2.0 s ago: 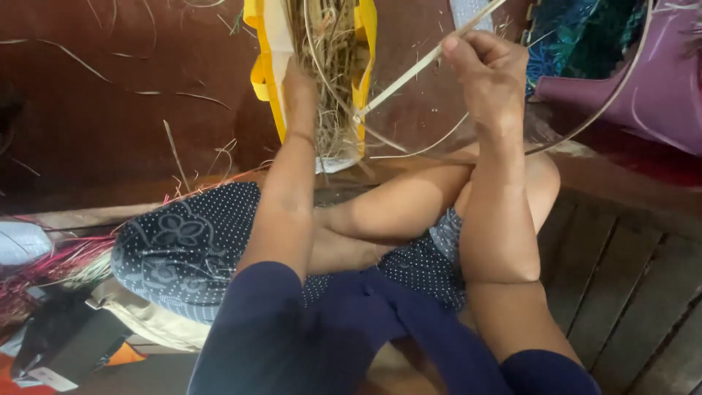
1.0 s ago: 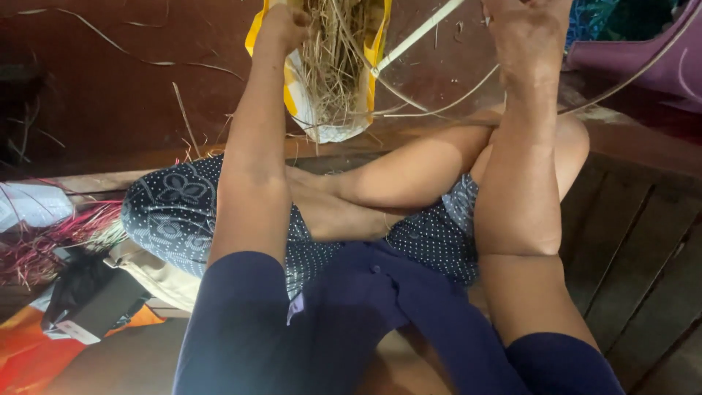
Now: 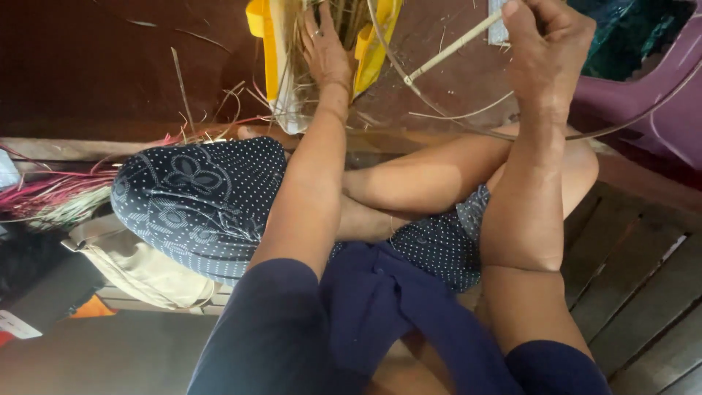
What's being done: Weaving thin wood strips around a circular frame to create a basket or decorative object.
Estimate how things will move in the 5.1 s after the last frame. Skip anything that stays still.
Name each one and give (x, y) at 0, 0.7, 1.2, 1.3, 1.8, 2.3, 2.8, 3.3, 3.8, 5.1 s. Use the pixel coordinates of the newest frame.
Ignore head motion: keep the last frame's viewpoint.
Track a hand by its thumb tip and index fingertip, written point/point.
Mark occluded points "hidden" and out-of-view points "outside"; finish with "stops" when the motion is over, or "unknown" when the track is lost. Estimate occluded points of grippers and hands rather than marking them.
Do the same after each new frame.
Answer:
yellow bag of dried strips: (324, 49) (337, 52) (338, 52) (338, 50) (322, 44) (322, 44) (325, 40) (326, 38) (335, 33) (326, 39)
hoop frame with plain center stick: (510, 9) (508, 2) (520, 2) (522, 1) (521, 4) (518, 2) outside outside outside outside
thin flexible binding strip: (477, 111) (479, 108) (484, 112) (487, 110) (486, 110) (483, 109) (491, 109) (495, 108) stops
left hand: (336, 52)/(327, 0) (388, 57)/(364, 14) (340, 45)/(336, 17) (341, 33)/(338, 18) (300, 11)/outside outside (335, 21)/(335, 20) (329, 28)/(330, 25) (342, 14)/(341, 7) (394, 47)/(340, 4)
right hand: (514, 4)/outside (503, 5)/(499, 2) (512, 9)/(504, 7) (516, 9)/(507, 7) (518, 8)/(509, 8) (515, 5)/(511, 10) (519, 7)/(509, 8) (520, 9)/(511, 14) (520, 4)/(511, 9) outside/(514, 4)

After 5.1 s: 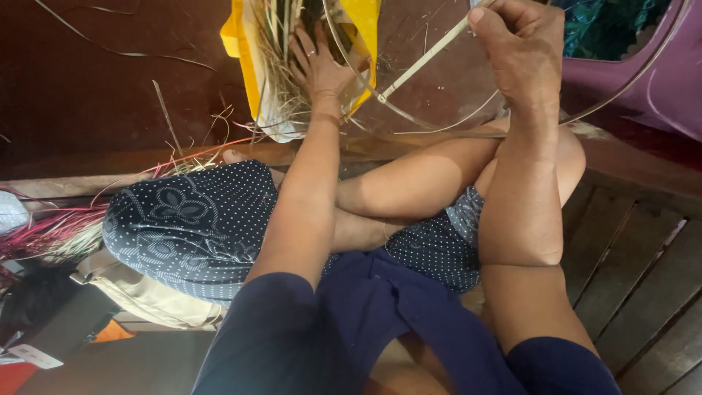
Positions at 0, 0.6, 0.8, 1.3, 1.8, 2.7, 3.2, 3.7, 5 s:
yellow bag of dried strips: (304, 57) (298, 58) (300, 60) (300, 58) (333, 50) (305, 50) (323, 51) (338, 87) (338, 87)
hoop frame with plain center stick: (485, 7) (484, 9) (484, 10) (484, 11) (494, 14) (491, 2) (493, 8) (493, 11) outside
thin flexible binding strip: (466, 118) (467, 118) (468, 119) (467, 121) (473, 119) (465, 118) (468, 125) (469, 122) outside
left hand: (372, 59)/(315, 21) (307, 23)/(290, 11) (309, 21)/(296, 12) (301, 27)/(295, 21) (315, 18)/(313, 17) (275, 13)/(275, 12) (314, 35)/(311, 33) outside outside
right hand: (478, 15)/(471, 20) (476, 18)/(470, 17) (479, 19)/(471, 20) (474, 21)/(471, 20) (485, 23)/(477, 24) (478, 21)/(473, 19) (479, 26)/(471, 26) (479, 28)/(475, 27) outside

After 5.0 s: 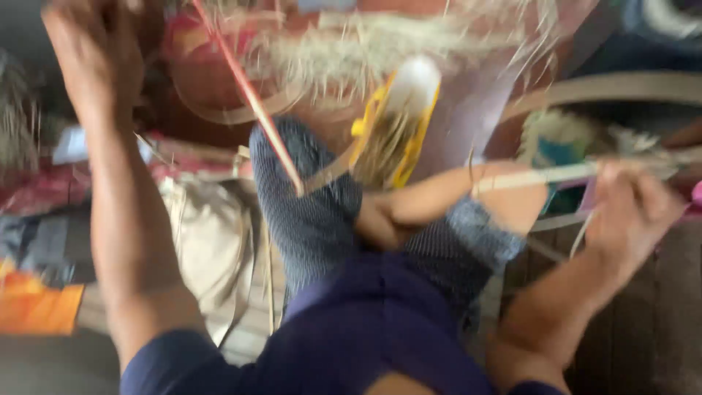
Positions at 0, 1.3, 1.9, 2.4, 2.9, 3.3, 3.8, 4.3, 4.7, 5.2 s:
hoop frame with plain center stick: (636, 167) (486, 197) (632, 259) (597, 230) (390, 189) (362, 197) (359, 191) (352, 198) (348, 196) (336, 198)
double hoop frame with red-wrapped stick: (236, 71) (309, 198) (377, 182) (353, 190) (357, 193) (343, 202) (342, 199) (341, 200) (340, 197) (330, 197)
thin flexible binding strip: (581, 233) (438, 263) (522, 280) (495, 258) (373, 264) (361, 268) (357, 260) (366, 264) stops
left hand: (135, 9)/(126, 35) (301, 186)/(288, 158) (376, 185)/(387, 153) (310, 256)/(281, 230) (287, 261)/(291, 252) (280, 264)/(285, 252) (283, 268)/(287, 258) (277, 268)/(279, 260) (279, 268)/(279, 259) (255, 258)/(244, 243)
right hand: (623, 165)/(625, 180) (455, 206)/(451, 204) (609, 253)/(603, 249) (576, 231)/(570, 225) (377, 205)/(371, 202) (358, 208)/(353, 203) (355, 203)/(350, 198) (348, 209)/(345, 207) (345, 209)/(344, 206) (337, 209)/(338, 207)

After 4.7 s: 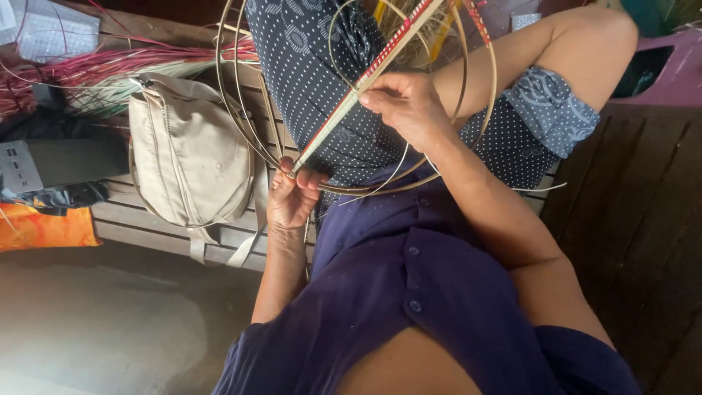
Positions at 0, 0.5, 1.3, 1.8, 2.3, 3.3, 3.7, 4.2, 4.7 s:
hoop frame with plain center stick: (367, 82) (352, 86) (350, 93) (333, 90) (234, 147) (18, 278) (10, 338) (23, 300) (76, 249)
double hoop frame with red-wrapped stick: (356, 86) (343, 85) (352, 75) (351, 76) (351, 76) (341, 105) (176, 130) (110, 159) (185, 137)
thin flexible binding strip: (395, 170) (390, 171) (397, 173) (423, 133) (338, 149) (76, 250) (75, 293) (98, 270) (180, 234)
left hand: (287, 177)/(287, 168) (257, 166)/(241, 148) (348, 104)/(344, 101) (334, 98)/(335, 96) (219, 127)/(223, 129) (18, 274)/outside (1, 333)/outside (32, 297)/(34, 290) (92, 243)/(100, 241)
right hand: (363, 100)/(362, 96) (354, 100)/(355, 98) (360, 104)/(357, 103) (517, 110)/(515, 85) (434, 158)/(430, 151) (421, 127)/(418, 107) (312, 107)/(305, 96) (213, 148)/(219, 149) (276, 154)/(274, 154)

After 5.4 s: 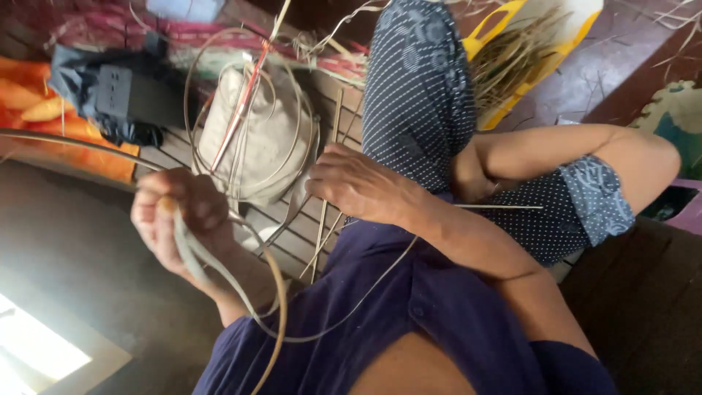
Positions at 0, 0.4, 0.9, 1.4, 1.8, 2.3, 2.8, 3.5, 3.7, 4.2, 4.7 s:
hoop frame with plain center stick: (159, 203) (218, 139) (558, 99) (539, 116) (550, 135) (551, 129) (532, 84) (521, 89) (521, 91) (508, 85) (520, 102)
thin flexible binding strip: (263, 324) (278, 220) (599, 159) (579, 196) (593, 177) (598, 173) (610, 152) (599, 165) (600, 167) (576, 151) (592, 139)
long wooden cross strip: hidden hidden outside (593, 148) (526, 125) (518, 121) (517, 98) (495, 96) (492, 94) (463, 87) (425, 62)
left hand: (165, 196)/(174, 191) (235, 107)/(224, 109) (541, 115)/(542, 114) (526, 123)/(528, 126) (534, 129)/(535, 133) (528, 114)/(528, 120) (511, 96)/(512, 106) (503, 102)/(511, 104) (504, 101)/(509, 105) (490, 96)/(493, 98) (515, 114)/(517, 121)
right hand: (321, 182)/(319, 193) (485, 120)/(468, 113) outside (560, 129)/(544, 124) (475, 101)/(461, 90) (463, 100)/(455, 85) (520, 126)/(538, 101) (526, 112)/(526, 99) (521, 117)/(525, 101) (532, 129)/(534, 114) (556, 107)/(546, 99)

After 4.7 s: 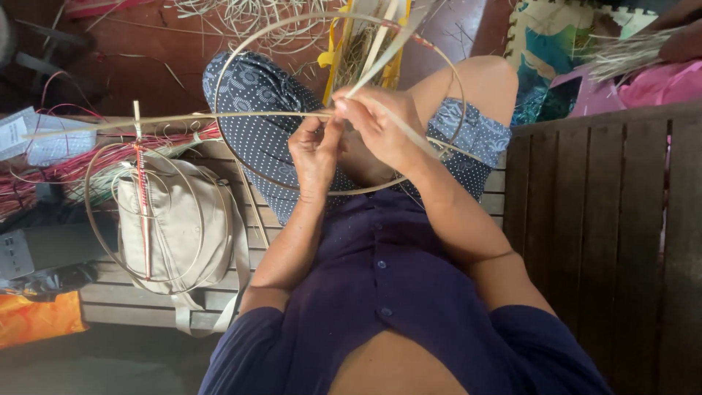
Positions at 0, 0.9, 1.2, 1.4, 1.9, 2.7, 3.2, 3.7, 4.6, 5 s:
hoop frame with plain center stick: (338, 104) (356, 105) (349, 107) (344, 107) (353, 109) (359, 114) (355, 116) (350, 94) (312, 69) (311, 75)
thin flexible binding strip: (384, 110) (334, 53) (319, 35) (523, 106) (482, 62) (512, 82) (509, 86) (457, 59) (440, 49) (285, 47)
long wooden cross strip: (241, 114) (281, 82) (296, 93) (288, 90) (318, 99) (361, 110) (358, 115) (323, 94) (297, 89) (300, 89)
left hand: (340, 114)/(345, 119) (357, 113)/(355, 126) (347, 111)/(345, 124) (341, 108)/(341, 119) (341, 122)/(341, 117) (356, 108)/(351, 116) (353, 110)/(347, 119) (341, 105)/(344, 98) (309, 86)/(313, 90) (309, 87)/(314, 89)

